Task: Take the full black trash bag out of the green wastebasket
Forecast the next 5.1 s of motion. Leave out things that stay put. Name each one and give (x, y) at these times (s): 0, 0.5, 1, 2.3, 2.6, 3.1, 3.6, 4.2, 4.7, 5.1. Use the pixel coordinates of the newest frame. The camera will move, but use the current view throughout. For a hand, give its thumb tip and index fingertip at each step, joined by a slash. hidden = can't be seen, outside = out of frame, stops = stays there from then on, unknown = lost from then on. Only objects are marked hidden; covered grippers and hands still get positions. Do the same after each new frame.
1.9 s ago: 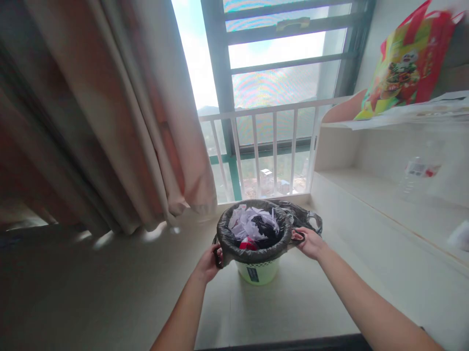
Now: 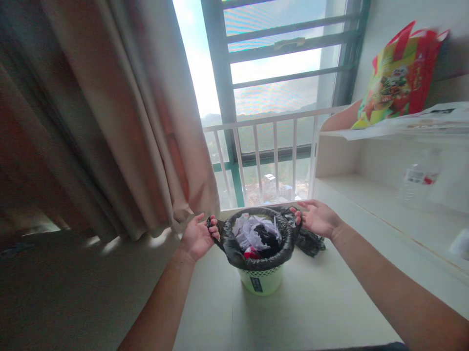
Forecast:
green plastic wastebasket: (260, 270) (261, 272) (261, 274) (262, 278) stops

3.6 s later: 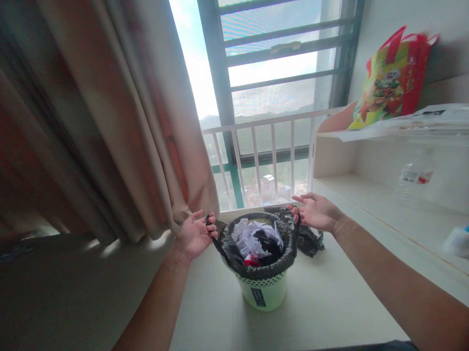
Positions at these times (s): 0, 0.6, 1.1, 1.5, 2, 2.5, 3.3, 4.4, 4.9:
full black trash bag: (258, 247) (258, 244) (257, 245) (257, 244) (256, 245) (255, 245) (251, 250) (249, 250) (246, 249)
green plastic wastebasket: (262, 283) (261, 280) (262, 282) (261, 281) (259, 279) (257, 279) (256, 285) (254, 287) (251, 286)
left hand: (206, 214)/(211, 214) (206, 212)/(211, 212) (206, 212)/(211, 211) (207, 211)/(211, 210) (206, 209)/(211, 209) (207, 207)/(211, 207) (198, 198)/(204, 199) (189, 201)/(195, 199) (189, 195)/(197, 196)
right hand: (299, 198)/(292, 197) (299, 197)/(292, 196) (298, 197)/(291, 196) (298, 198)/(292, 197) (297, 198)/(291, 198) (296, 201)/(291, 200) (298, 195)/(294, 193) (303, 183)/(299, 181) (293, 176)/(290, 175)

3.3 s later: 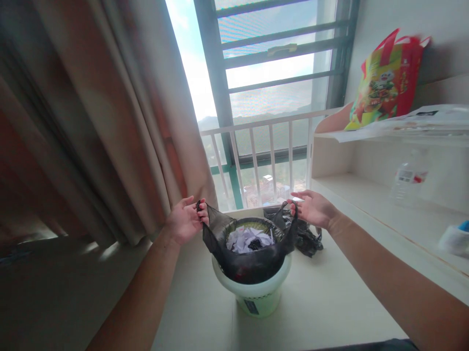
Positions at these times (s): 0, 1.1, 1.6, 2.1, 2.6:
left hand: (197, 200)/(203, 201) (187, 202)/(193, 201) (188, 197)/(196, 197) (192, 189)/(201, 190) (191, 179)/(199, 184)
right hand: (296, 195)/(292, 194) (301, 184)/(296, 182) (291, 177)/(287, 176) (285, 168)/(281, 165) (285, 155)/(277, 157)

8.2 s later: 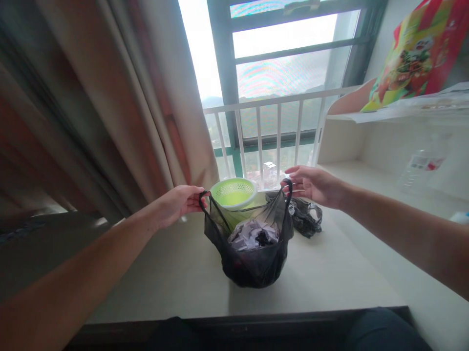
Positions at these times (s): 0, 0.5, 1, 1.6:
full black trash bag: (252, 248) (258, 259) (257, 254) (257, 255)
left hand: (204, 191)/(210, 196) (212, 198)/(219, 203) (214, 200)/(219, 206) (217, 205)/(221, 209)
right hand: (289, 178)/(287, 172) (291, 185)/(287, 179) (291, 187)/(287, 182) (288, 194)/(283, 190)

